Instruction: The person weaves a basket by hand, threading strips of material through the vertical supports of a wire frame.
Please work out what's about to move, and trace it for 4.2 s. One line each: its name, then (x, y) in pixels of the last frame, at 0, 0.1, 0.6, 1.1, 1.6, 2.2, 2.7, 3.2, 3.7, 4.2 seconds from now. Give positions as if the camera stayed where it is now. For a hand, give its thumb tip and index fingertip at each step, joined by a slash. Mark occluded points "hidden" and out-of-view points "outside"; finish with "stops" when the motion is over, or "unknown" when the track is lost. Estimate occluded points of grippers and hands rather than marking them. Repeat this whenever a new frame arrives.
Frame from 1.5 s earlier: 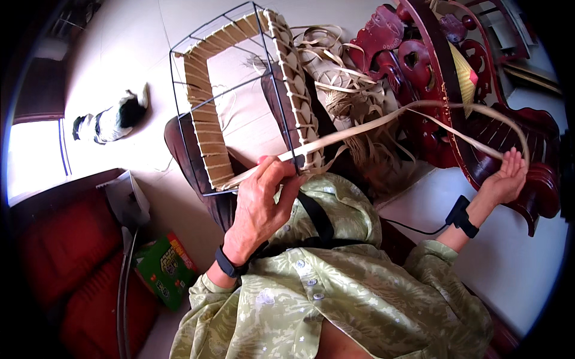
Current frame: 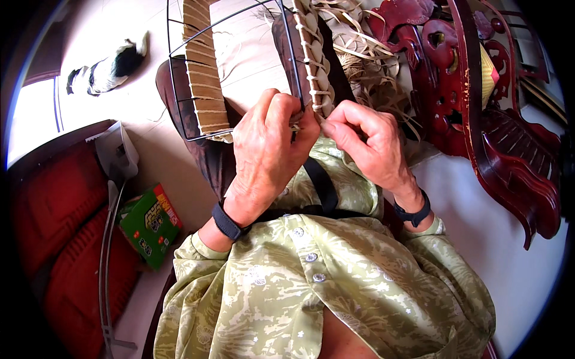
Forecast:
wire basket frame with woven sides: (250, 58) (249, 57) (243, 62) (241, 62) (236, 60) (247, 54) (250, 53) (250, 53) (248, 53) outside
long tan weaving strip: (321, 120) (320, 120) (302, 112) (299, 104) (272, 94) (301, 78) (323, 70) (313, 50) (309, 44) outside
left hand: (306, 115)/(294, 110) (306, 117)/(296, 110) (305, 125)/(301, 113) (300, 115)/(295, 106) (287, 95)/(293, 90) (291, 85)/(291, 106) (298, 89)/(298, 104) (320, 113)/(300, 109) (316, 101)/(302, 98) (264, 27)/(251, 34)
right hand: (327, 124)/(334, 126) (324, 128)/(331, 134) (295, 90)/(309, 109) (277, 80)/(296, 100) (254, 72)/(272, 93) (324, 107)/(314, 96) (312, 101)/(310, 100) (324, 83)/(339, 87) (301, 71)/(322, 90) outside/(286, 12)

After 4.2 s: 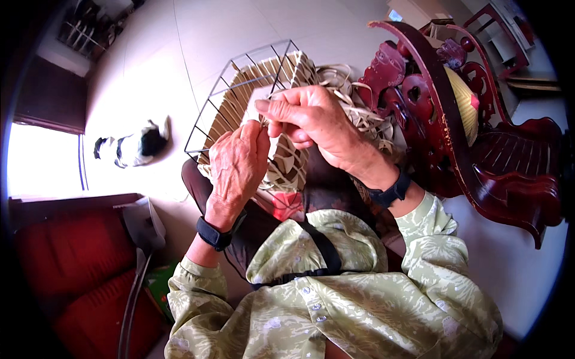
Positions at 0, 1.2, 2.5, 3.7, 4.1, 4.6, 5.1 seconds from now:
wire basket frame with woven sides: (253, 117) (294, 153) (302, 147) (299, 152) stops
long tan weaving strip: (270, 112) (421, 196) (431, 216) (339, 217) (337, 212) (326, 193) (339, 213)
left hand: (266, 135)/(257, 141) (301, 220)/(296, 221) (313, 214)/(310, 212) (315, 215)/(309, 216) (316, 216)/(311, 212) (318, 218)/(313, 208) (318, 219)/(315, 214)

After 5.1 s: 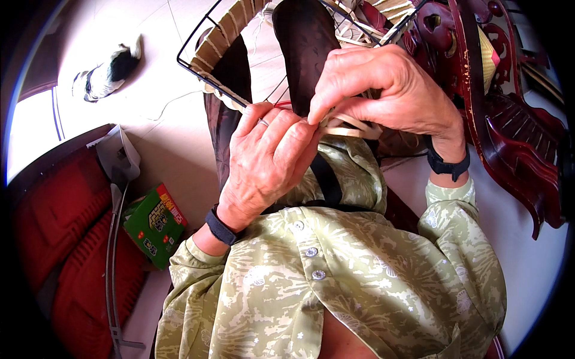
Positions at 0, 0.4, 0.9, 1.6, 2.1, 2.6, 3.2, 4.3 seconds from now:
wire basket frame with woven sides: (292, 40) (292, 42) (292, 46) (292, 41) (302, 47) (300, 47) (300, 43) (306, 44)
long tan weaving strip: (346, 127) (361, 145) (324, 91) (319, 84) (356, 71) (342, 122) (345, 120) (354, 151)
left hand: (313, 133)/(311, 125) (311, 133)/(312, 122) (312, 135)/(306, 125) (314, 135)/(314, 121) (311, 135)/(307, 124) (313, 134)/(313, 119) (324, 130)/(318, 109) (317, 125)/(323, 120)
right hand: (340, 114)/(321, 109) (343, 141)/(332, 120) (295, 74)/(299, 70) (320, 56)/(320, 49) (323, 145)/(316, 116) (361, 121)/(361, 139) (369, 130)/(392, 127) (350, 127)/(361, 123)

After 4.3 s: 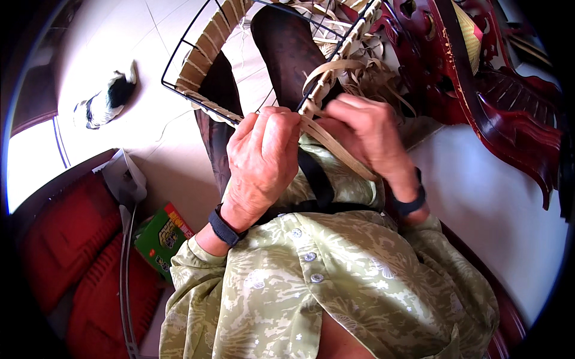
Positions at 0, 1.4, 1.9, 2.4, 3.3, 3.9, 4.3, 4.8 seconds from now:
long tan weaving strip: (334, 145) (409, 97) (318, 138) (317, 134) (318, 109) (310, 70) (315, 73) (322, 110)
left hand: (293, 126)/(295, 119) (289, 126)/(291, 120) (290, 130)/(289, 124) (290, 126)/(287, 121) (296, 125)/(295, 106) (294, 125)/(291, 120) stops
right hand: (328, 123)/(340, 117) (515, 114)/(508, 109) (361, 105)/(362, 102) (324, 119)/(310, 99) (302, 80)/(295, 82) (368, 63)/(355, 48) (303, 128)/(294, 109) (337, 116)/(348, 119)

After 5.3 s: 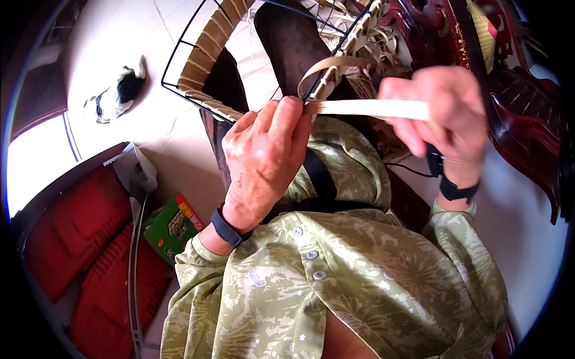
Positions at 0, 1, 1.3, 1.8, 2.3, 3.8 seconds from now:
wire basket frame with woven sides: (271, 49) (260, 38) (265, 39) (267, 41) (269, 44) (262, 44)
long tan weaving strip: (364, 108) (380, 92) (413, 115) (324, 89) (409, 132) (328, 133)
right hand: (438, 137)/(419, 146) (465, 111)/(458, 111) (514, 129)/(514, 130) (321, 128)/(326, 111) (496, 107)/(502, 107) (313, 113)/(303, 109)

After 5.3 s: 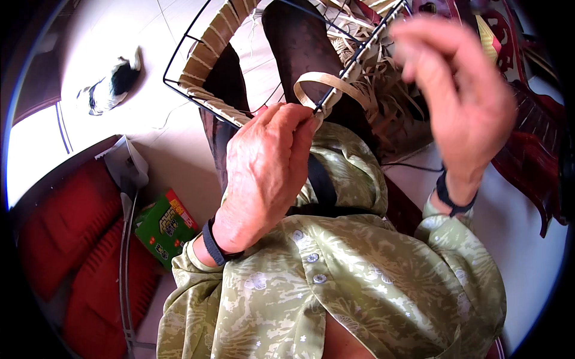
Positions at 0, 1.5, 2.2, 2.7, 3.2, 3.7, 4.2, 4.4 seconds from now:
long tan weaving strip: (323, 79) (342, 97) (412, 153) (340, 140) (409, 125) (327, 132) (419, 115) (345, 140)
left hand: (311, 128)/(306, 123) (310, 118)/(309, 109) (315, 120)/(320, 110) (310, 117)/(316, 108) (312, 123)/(317, 113) (303, 123)/(312, 114) stops
right hand: (412, 51)/(399, 39) (358, 81)/(365, 110) (517, 198)/(509, 181) (324, 126)/(331, 104) (529, 151)/(523, 142) (317, 134)/(330, 113) (524, 143)/(519, 145) (445, 90)/(448, 83)

